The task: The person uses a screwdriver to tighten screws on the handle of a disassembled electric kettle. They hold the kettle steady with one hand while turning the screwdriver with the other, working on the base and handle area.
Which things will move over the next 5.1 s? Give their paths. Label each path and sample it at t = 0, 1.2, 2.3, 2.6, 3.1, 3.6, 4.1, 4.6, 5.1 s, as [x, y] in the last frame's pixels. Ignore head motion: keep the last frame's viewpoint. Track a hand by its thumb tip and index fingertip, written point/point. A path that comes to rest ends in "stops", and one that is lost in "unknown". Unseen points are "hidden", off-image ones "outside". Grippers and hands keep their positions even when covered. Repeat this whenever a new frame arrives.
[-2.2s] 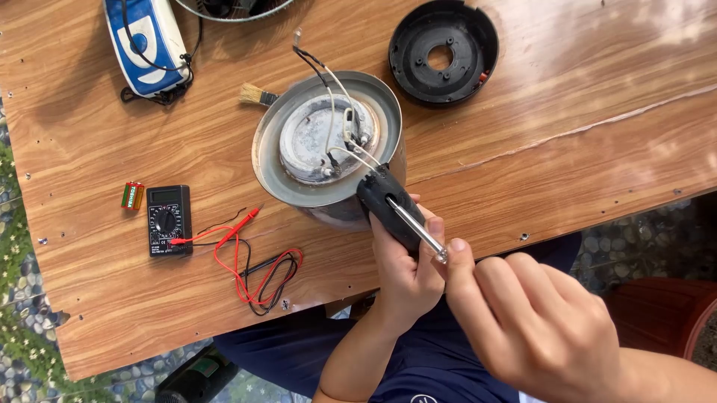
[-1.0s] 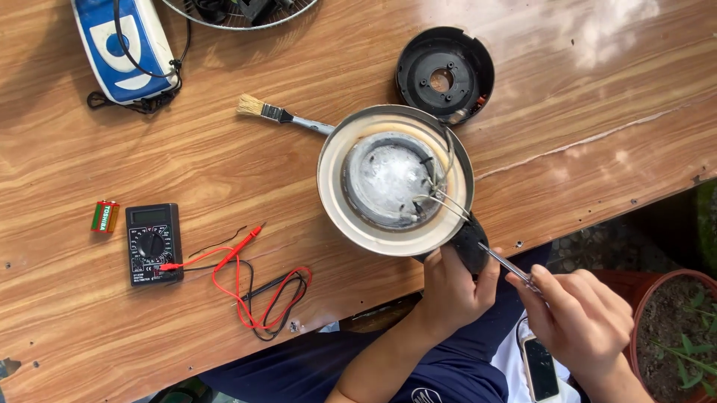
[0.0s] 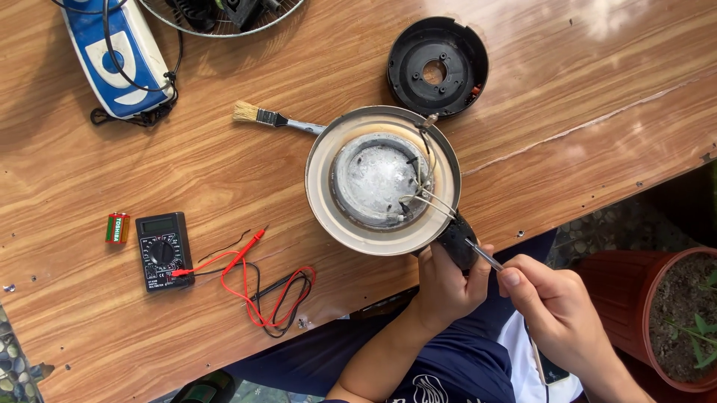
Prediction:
steel electric kettle with black handle: [387, 188] [367, 171] [364, 172] [360, 171] [364, 171] stops
clear-handled screwdriver: [504, 273] [513, 216] [478, 251] [488, 233] [518, 215] [492, 229] [502, 223] stops
left hand: [488, 250]/[469, 238] [446, 218]/[434, 195] [434, 219]/[422, 204] [433, 217]/[427, 191] [434, 217]/[425, 191] [437, 217]/[428, 191] [440, 220]/[428, 192] stops
right hand: [508, 272]/[507, 303] [493, 214]/[521, 198] [482, 269]/[476, 266] [488, 240]/[486, 252] [506, 223]/[533, 215] [483, 237]/[509, 233] [490, 231]/[522, 227] [487, 237]/[519, 232] [494, 233]/[517, 230]

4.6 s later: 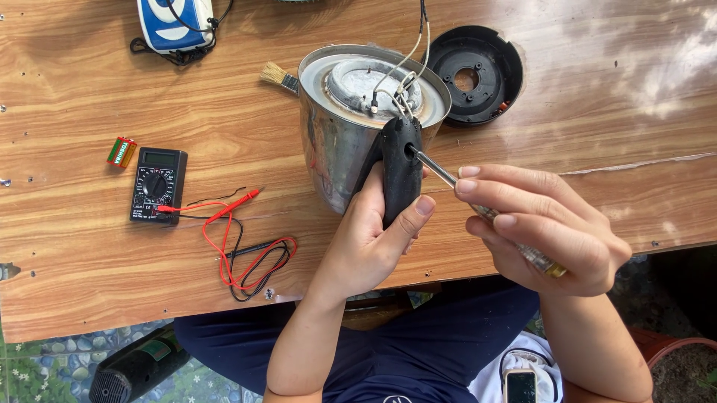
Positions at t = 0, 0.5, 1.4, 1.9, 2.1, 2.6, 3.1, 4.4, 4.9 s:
clear-handled screwdriver: [486, 210] [491, 211] [455, 252] [464, 247] [463, 249] [457, 252] [460, 249] [493, 226] [478, 217]
left hand: [428, 199]/[427, 176] [426, 202]/[430, 176] [435, 221]/[424, 210] [430, 218]/[412, 213] [433, 217]/[409, 217] [431, 214]/[419, 205] [436, 208]/[423, 203] [449, 208]/[443, 209] [436, 201]/[432, 206]
right hand: [472, 222]/[506, 216] [481, 220]/[505, 215] [446, 271]/[449, 265] [445, 264]/[454, 247] [448, 268]/[453, 251] [439, 269]/[456, 253] [444, 260]/[464, 250] [487, 237]/[508, 237] [481, 225]/[496, 247]

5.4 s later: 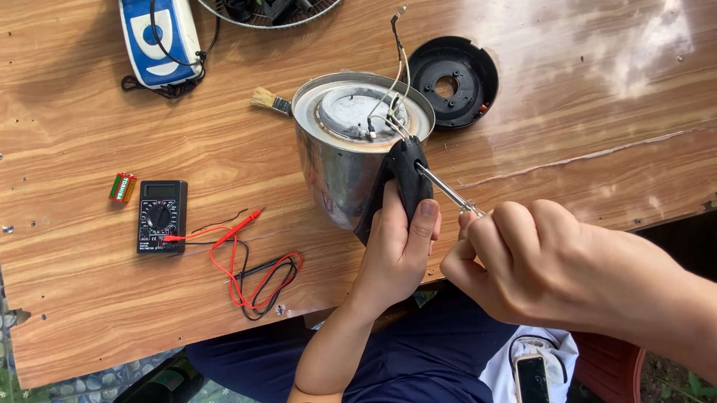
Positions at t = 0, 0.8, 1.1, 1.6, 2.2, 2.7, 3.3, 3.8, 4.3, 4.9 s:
steel electric kettle with black handle: [362, 153] [360, 151] [362, 145] [369, 140] [372, 136] [372, 133] [374, 135] stops
clear-handled screwdriver: [474, 210] [473, 215] [470, 218] [477, 223] [491, 220] [489, 214] [482, 218] [478, 222] [493, 218] [500, 219]
left hand: [430, 200]/[427, 208] [430, 189]/[430, 199] [430, 188]/[430, 198] [435, 194]/[432, 203] [440, 191]/[433, 200] [438, 189]/[432, 197] [442, 193]/[432, 196] [445, 200]/[424, 185] [456, 199]/[435, 189] [459, 203]/[436, 190]
right hand: [489, 230]/[513, 251] [461, 237]/[477, 202] [464, 237]/[475, 217] [468, 249]/[498, 226] [485, 254]/[518, 222] [482, 245]/[515, 213] [475, 241]/[506, 220] [466, 249]/[493, 222] [480, 243]/[517, 215] [485, 252]/[522, 216]

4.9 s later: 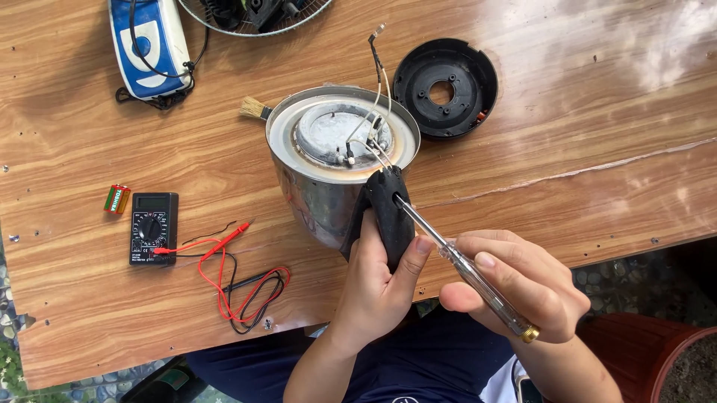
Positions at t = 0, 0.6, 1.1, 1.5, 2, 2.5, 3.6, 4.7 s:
clear-handled screwdriver: [464, 266] [469, 270] [470, 265] [464, 265] [449, 282] [439, 274] stops
left hand: [428, 240]/[410, 220] [432, 241]/[415, 212] [423, 238]/[407, 217] [422, 240]/[407, 213] [422, 243]/[409, 224] [413, 241]/[401, 224] [414, 243]/[402, 227] [414, 236]/[401, 223]
right hand: [447, 302]/[487, 266] [464, 305]/[496, 269] [468, 299]/[498, 265] [455, 297]/[489, 264] [431, 302]/[465, 278] [427, 298]/[460, 282] [428, 300]/[464, 277] [425, 296]/[458, 265]

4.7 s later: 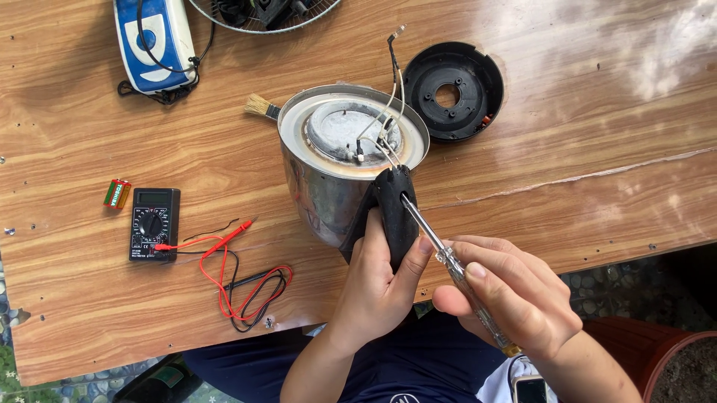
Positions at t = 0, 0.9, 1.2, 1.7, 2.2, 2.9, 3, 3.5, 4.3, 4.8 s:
steel electric kettle with black handle: [351, 168] [345, 177] [343, 189] [342, 188] [337, 187] [336, 185] [337, 187] [340, 185] [339, 189] [321, 187]
clear-handled screwdriver: [457, 273] [474, 282] [481, 296] [460, 313] [445, 303] [444, 302] [444, 303] [437, 308] [421, 309] [392, 288]
left hand: [426, 237]/[412, 224] [439, 254]/[417, 207] [447, 262]/[424, 217] [429, 267]/[412, 239] [421, 270]/[407, 227] [412, 267]/[400, 234] [414, 268]/[401, 237] [412, 269]/[400, 249] [408, 274]/[397, 254] [386, 267]/[383, 237]
right hand: [438, 298]/[475, 267] [476, 306]/[504, 285] [493, 323]/[516, 303] [451, 339]/[478, 314] [432, 319]/[455, 308] [434, 325]/[465, 301] [434, 328]/[461, 299] [425, 340]/[456, 311] [409, 338]/[469, 345] [384, 331]/[441, 325]

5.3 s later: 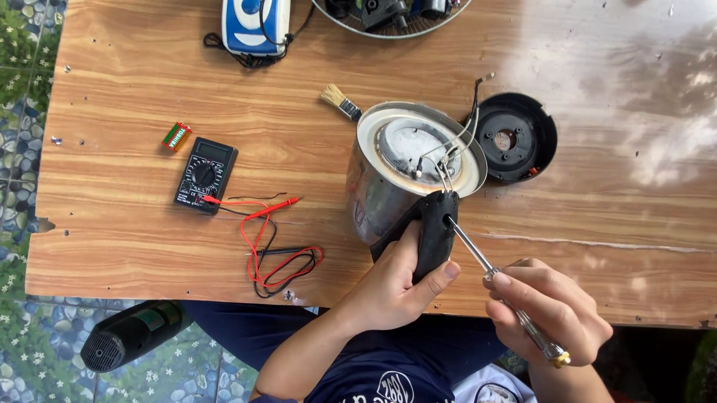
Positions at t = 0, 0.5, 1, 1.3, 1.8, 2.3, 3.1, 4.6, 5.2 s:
steel electric kettle with black handle: [410, 180] [418, 184] [419, 182] [417, 186] [411, 179] [418, 180] [413, 176] [430, 184] [422, 175]
clear-handled screwdriver: [503, 291] [524, 293] [503, 296] [521, 301] [515, 274] [533, 274] [512, 276] [518, 275] [504, 266]
left hand: [456, 265]/[444, 247] [466, 269]/[454, 247] [468, 265]/[450, 249] [467, 273]/[448, 255] [458, 254]/[451, 232] [483, 259]/[470, 258] [468, 256]/[464, 223] [499, 265]/[481, 231] [478, 259]/[466, 225]
right hand: [491, 303]/[504, 279] [510, 287]/[530, 280] [479, 293]/[500, 284] [504, 293]/[515, 287] [539, 305]/[528, 247] [539, 280]/[538, 267] [521, 289]/[531, 298] [520, 287]/[553, 322] [500, 282]/[540, 312]

